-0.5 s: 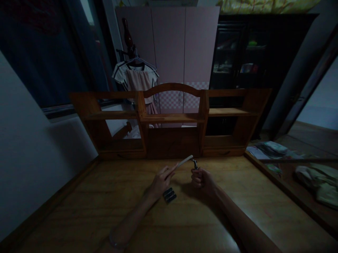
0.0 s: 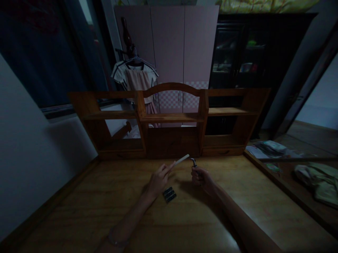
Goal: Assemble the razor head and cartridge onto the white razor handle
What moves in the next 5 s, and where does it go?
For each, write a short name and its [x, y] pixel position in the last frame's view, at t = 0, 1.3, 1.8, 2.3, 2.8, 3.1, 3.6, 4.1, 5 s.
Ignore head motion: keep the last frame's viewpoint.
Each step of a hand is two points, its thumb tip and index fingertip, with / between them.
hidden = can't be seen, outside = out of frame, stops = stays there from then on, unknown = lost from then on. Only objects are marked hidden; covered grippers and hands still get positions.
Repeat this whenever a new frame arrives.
right hand: [193, 169]/[198, 175] [194, 168]/[198, 173] [191, 170]/[192, 173] [194, 167]/[192, 169] [194, 167]/[192, 167] [197, 165]/[195, 162] [193, 168]/[190, 163] stops

